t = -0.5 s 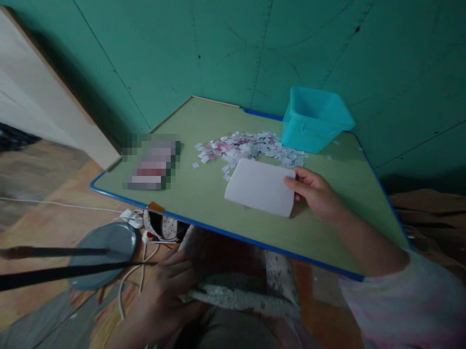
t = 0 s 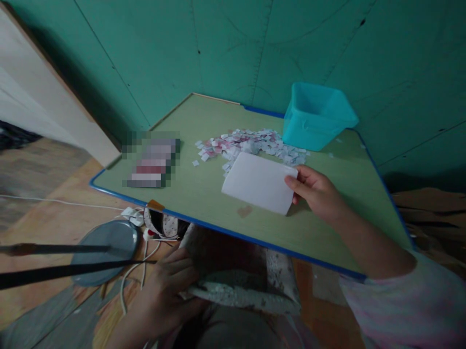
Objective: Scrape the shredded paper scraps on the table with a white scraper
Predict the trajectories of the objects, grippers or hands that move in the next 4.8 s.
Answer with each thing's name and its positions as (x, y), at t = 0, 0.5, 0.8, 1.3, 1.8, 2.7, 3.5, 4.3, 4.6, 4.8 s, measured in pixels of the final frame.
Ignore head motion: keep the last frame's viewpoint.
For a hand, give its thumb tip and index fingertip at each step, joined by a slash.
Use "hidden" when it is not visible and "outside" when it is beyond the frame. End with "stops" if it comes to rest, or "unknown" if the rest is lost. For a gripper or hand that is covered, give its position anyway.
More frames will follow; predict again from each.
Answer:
white plastic scraper: (260, 183) (256, 190) (251, 196) (247, 202) (248, 198) (244, 204) (244, 210) (284, 154) (279, 168) (290, 159)
floral fabric-lined basket: (239, 267) (240, 267) (244, 271) (248, 275) (248, 275) (248, 275) (247, 272) (248, 276) (244, 274) (244, 274)
small pink paper scraps: (245, 210) (241, 220) (241, 223) (240, 228) (236, 227) (235, 229) (232, 229) hidden hidden hidden
small clump of white paper scraps: hidden hidden hidden (243, 159) (243, 159) (243, 159) (243, 159) (243, 159) (242, 166) (245, 173)
left hand: (206, 285)/(192, 297) (207, 286)/(194, 299) (213, 289)/(199, 301) (216, 289)/(200, 304) (215, 287)/(201, 303) (217, 288)/(202, 305) (217, 285)/(203, 299) (215, 288)/(199, 303) stops
right hand: (283, 177)/(286, 181) (277, 187)/(282, 191) (272, 192)/(279, 196) (270, 198)/(275, 204) (273, 195)/(278, 202) (269, 199)/(277, 207) (269, 211)/(276, 215) (302, 158)/(304, 163) (298, 165)/(301, 169) (308, 160)/(308, 162)

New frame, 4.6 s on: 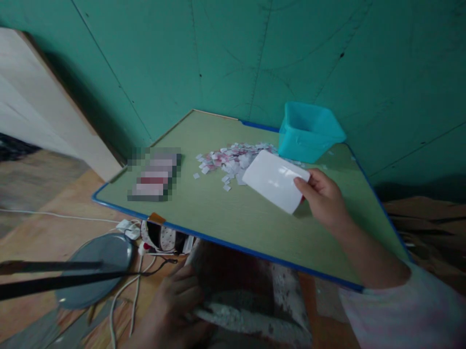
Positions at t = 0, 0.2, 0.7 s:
white plastic scraper: (276, 180) (287, 171) (279, 190)
small clump of white paper scraps: (242, 178) (245, 185) (242, 199)
right hand: (294, 178)/(297, 181) (303, 173)/(303, 174) (300, 178)/(302, 181)

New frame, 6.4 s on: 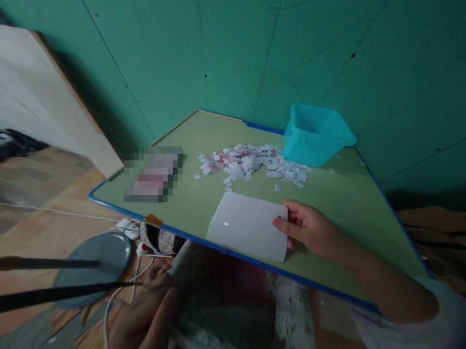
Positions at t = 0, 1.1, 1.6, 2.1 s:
white plastic scraper: (249, 226) (252, 229) outside outside
floral fabric-lined basket: (237, 301) (219, 316) outside outside
left hand: (167, 300)/(178, 303) (161, 304)/(160, 329) outside unknown
right hand: (270, 221)/(277, 226) (281, 240)/(285, 238) outside unknown

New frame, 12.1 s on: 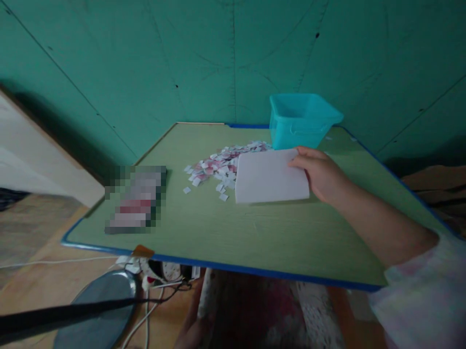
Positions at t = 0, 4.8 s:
white plastic scraper: (272, 176) (243, 232)
right hand: (288, 160)/(289, 158) (269, 228)/(264, 218)

